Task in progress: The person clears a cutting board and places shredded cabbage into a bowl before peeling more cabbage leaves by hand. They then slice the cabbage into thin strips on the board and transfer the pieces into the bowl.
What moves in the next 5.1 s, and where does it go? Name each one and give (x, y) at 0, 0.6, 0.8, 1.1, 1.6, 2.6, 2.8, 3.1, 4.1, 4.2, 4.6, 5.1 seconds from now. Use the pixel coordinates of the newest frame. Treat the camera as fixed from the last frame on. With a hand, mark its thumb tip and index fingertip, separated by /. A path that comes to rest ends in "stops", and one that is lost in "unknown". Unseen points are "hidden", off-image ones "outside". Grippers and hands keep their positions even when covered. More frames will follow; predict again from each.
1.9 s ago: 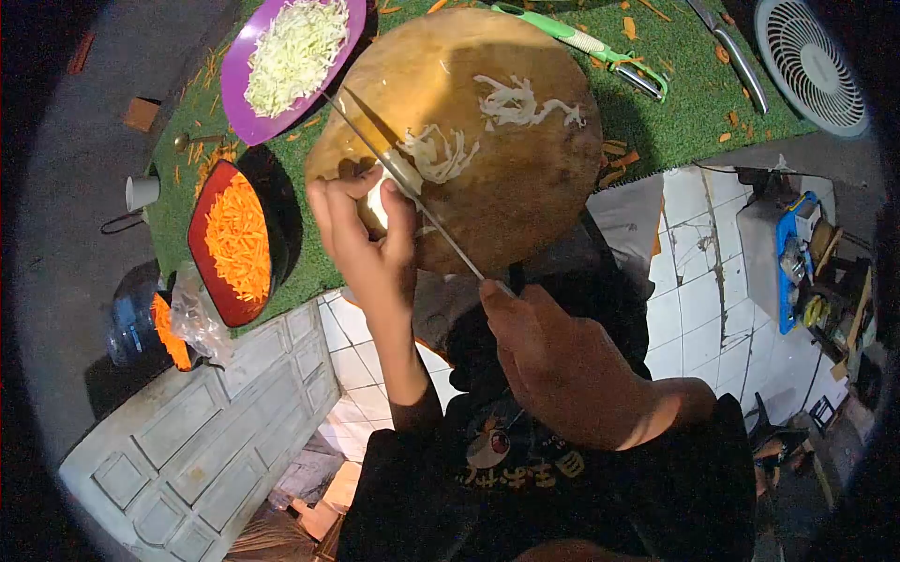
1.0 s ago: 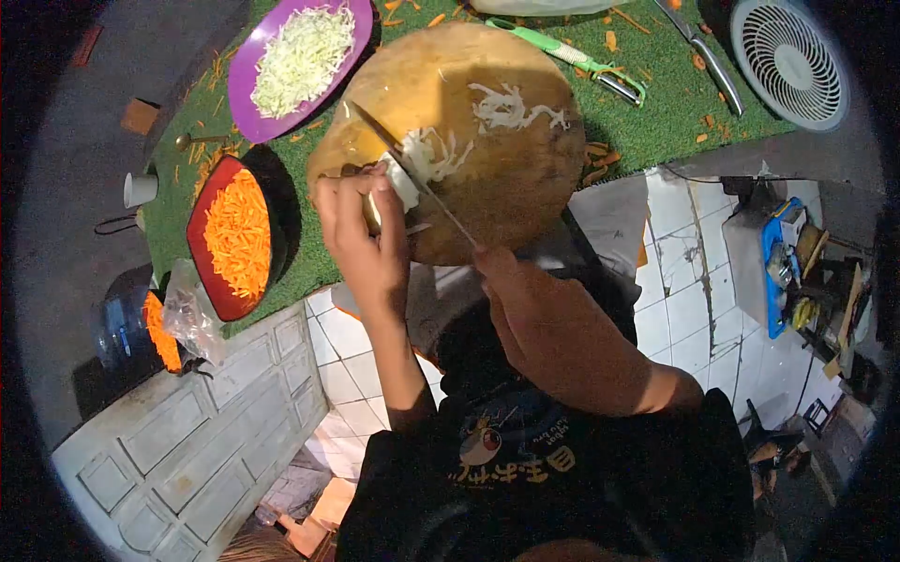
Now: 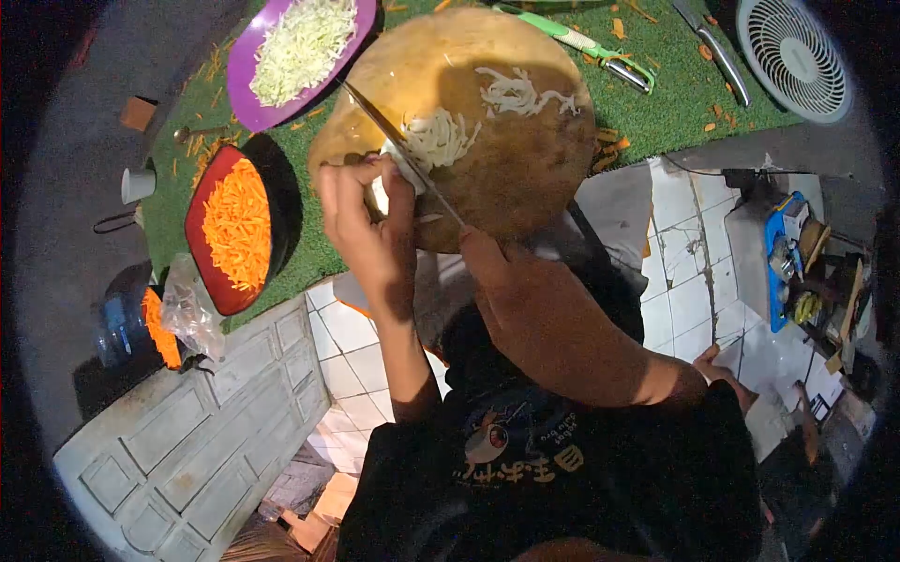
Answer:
large steel kitchen knife: (419, 173) (418, 172) (418, 176) (414, 175) (419, 163) (407, 176) (409, 166) (447, 168) (404, 180) (399, 181) (403, 174) (416, 181)
left hand: (392, 168)/(379, 173) (388, 170)/(379, 179) (387, 168)/(376, 179) (391, 165)/(383, 175) (389, 175)/(383, 186) (392, 174)/(383, 180) (390, 177)/(383, 188) (388, 180)/(381, 191) (385, 180)/(379, 185) (386, 182)/(379, 187) stops
right hand: (489, 289)/(474, 247) (493, 313)/(480, 260) (489, 312)/(473, 257) (476, 293)/(458, 245) (492, 293)/(480, 244) (464, 286)/(446, 237) (471, 296)/(460, 256) (510, 306)/(500, 261) (463, 307)/(450, 262) (458, 302)/(446, 266) (469, 286)/(465, 262) (486, 294)/(479, 260)

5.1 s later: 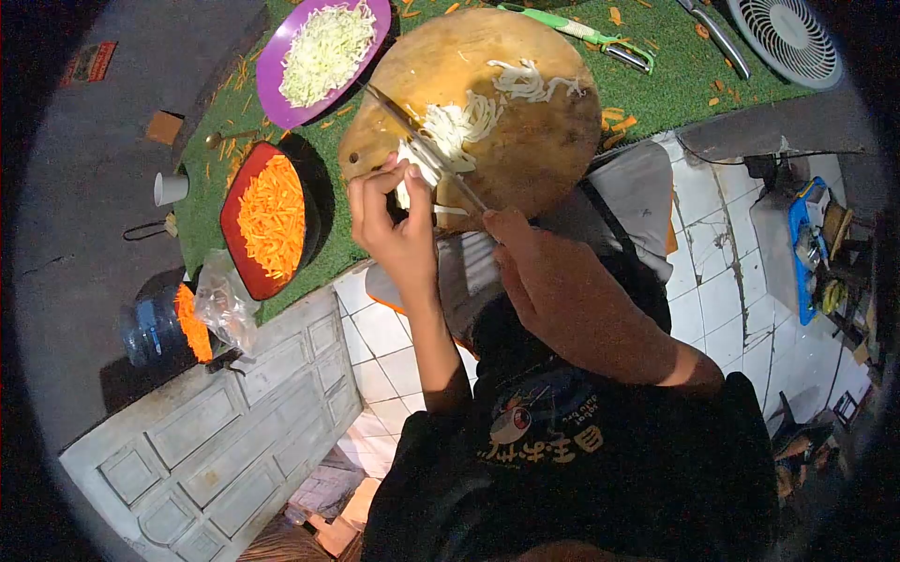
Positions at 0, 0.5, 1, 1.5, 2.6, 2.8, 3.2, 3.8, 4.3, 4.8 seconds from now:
large steel kitchen knife: (437, 159) (423, 161) (450, 165) (429, 186) (427, 172) (413, 163) (438, 177) (457, 168) (422, 176) (423, 173)
right hand: (507, 261)/(499, 230) (504, 266)/(484, 222) (526, 265)/(515, 226) (514, 293)/(496, 244) (483, 270)/(471, 236) (471, 257)/(461, 230) (517, 269)/(507, 231) (548, 279)/(533, 247) (514, 284)/(498, 243) (507, 276)/(489, 242)

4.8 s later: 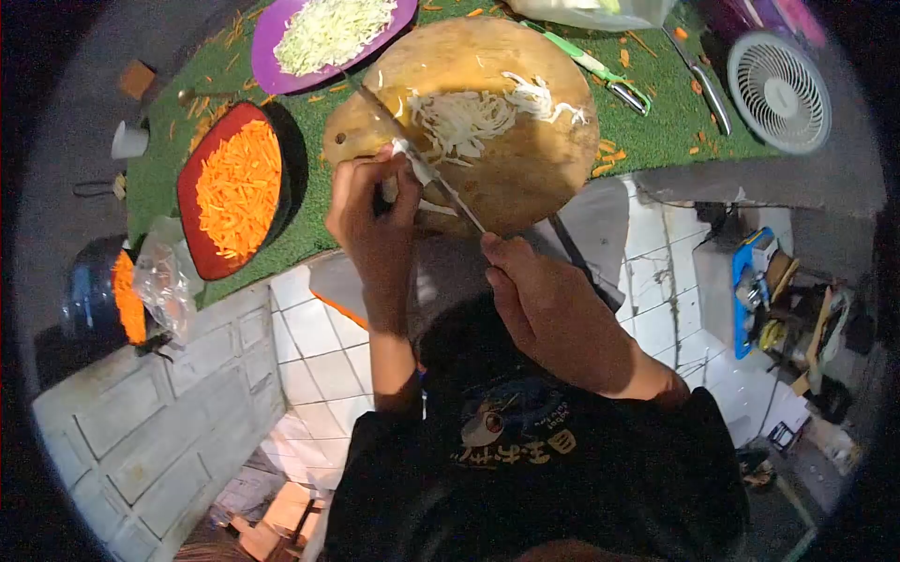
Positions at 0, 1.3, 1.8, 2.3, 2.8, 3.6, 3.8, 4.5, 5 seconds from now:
large steel kitchen knife: (427, 166) (447, 195) (447, 160) (432, 166) (423, 170) (410, 167) (408, 165) (451, 168) (433, 170)
right hand: (497, 284)/(485, 247) (516, 273)/(522, 245) (514, 254)/(515, 214) (490, 264)/(494, 224) (479, 272)/(474, 236) (461, 254)/(459, 233) (460, 253)/(459, 225) (504, 264)/(506, 224) (484, 270)/(486, 235)

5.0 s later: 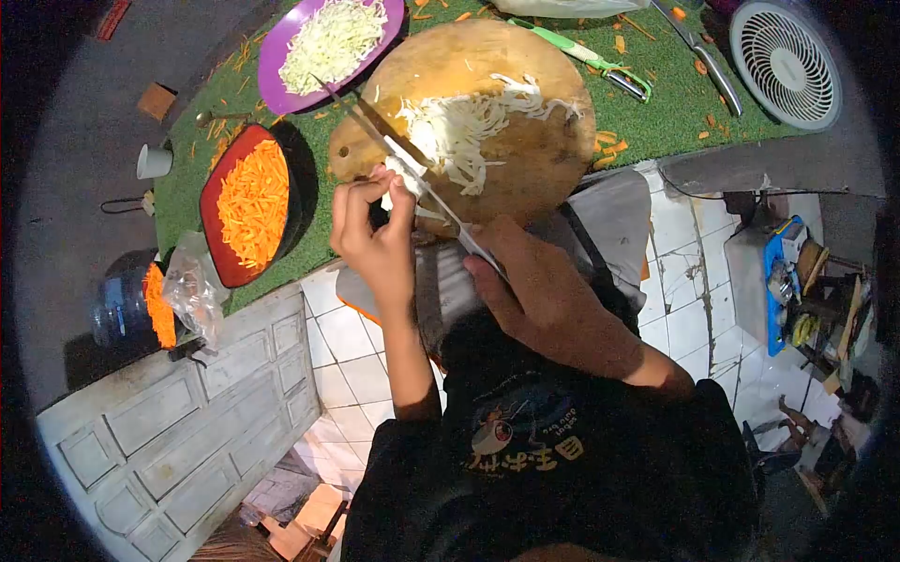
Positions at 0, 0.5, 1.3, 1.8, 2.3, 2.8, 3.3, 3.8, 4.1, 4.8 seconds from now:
large steel kitchen knife: (418, 177) (411, 183) (428, 191) (417, 183) (409, 185) (392, 175) (400, 191) (397, 167) (392, 177) (403, 173)
folded white cabbage piece: (398, 183) (394, 185) (399, 190) (400, 187) (394, 193) (392, 188) (396, 208) (389, 191) stops
left hand: (396, 179)/(388, 187) (391, 183)/(386, 185) (395, 183)/(387, 183) (398, 186)/(390, 190) (394, 190)/(389, 192) (399, 189)/(390, 187) (405, 218)/(381, 191) (404, 209)/(386, 193) (405, 209)/(392, 199) (400, 215)/(394, 200)
right hand: (475, 271)/(473, 237) (469, 279)/(464, 245) (486, 260)/(486, 231) (476, 269)/(473, 239) (467, 301)/(455, 245) (446, 266)/(437, 246) (437, 236)/(451, 213) (455, 236)/(471, 227) (447, 245)/(459, 234) (446, 236)/(468, 231)

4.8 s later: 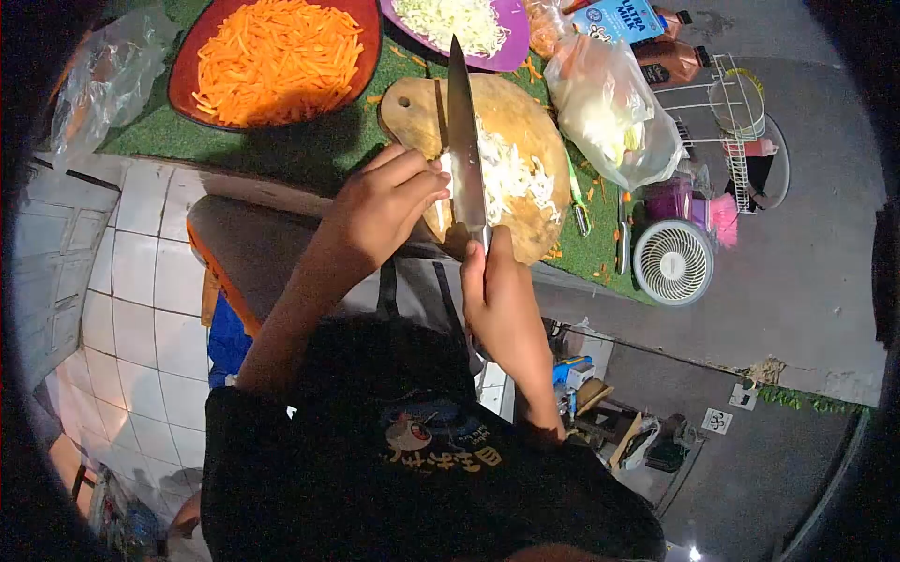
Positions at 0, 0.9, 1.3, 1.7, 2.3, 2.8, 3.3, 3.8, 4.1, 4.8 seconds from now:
large steel kitchen knife: (468, 173) (482, 206) (471, 193) (463, 190) (479, 195) (471, 196) (472, 196) (474, 197) (470, 195) (456, 177)
right hand: (469, 245)/(481, 252) (487, 279)/(496, 282) (475, 276)/(488, 273) (472, 265)/(486, 273) (480, 272)/(489, 280) (472, 276)/(485, 277) (473, 271)/(483, 277) (476, 266)/(489, 272) (473, 273)/(484, 275) (459, 258)/(476, 262)

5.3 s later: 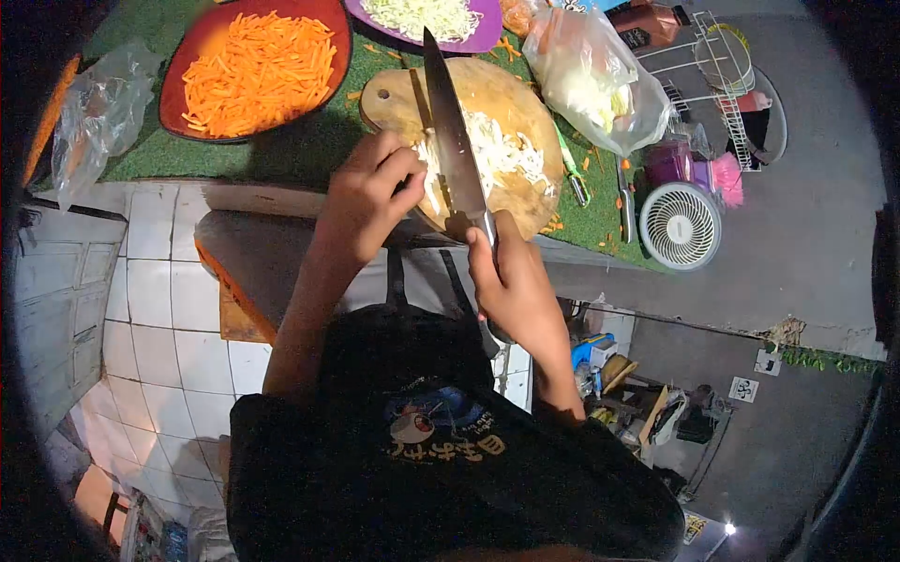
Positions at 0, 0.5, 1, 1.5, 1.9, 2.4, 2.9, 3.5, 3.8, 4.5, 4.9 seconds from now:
large steel kitchen knife: (461, 162) (449, 176) (444, 168) (460, 153) (451, 167) (441, 168) (458, 152) (464, 161) (455, 161) (458, 150) (476, 148)
right hand: (467, 240)/(483, 246) (456, 247)/(472, 247) (453, 230)/(471, 228) (469, 240)/(478, 216) (472, 236)/(471, 218) (455, 241)/(460, 235) (456, 216)/(470, 216) (465, 250)/(467, 210) (452, 271)/(461, 221) (438, 242)/(450, 197) (467, 251)/(472, 214)

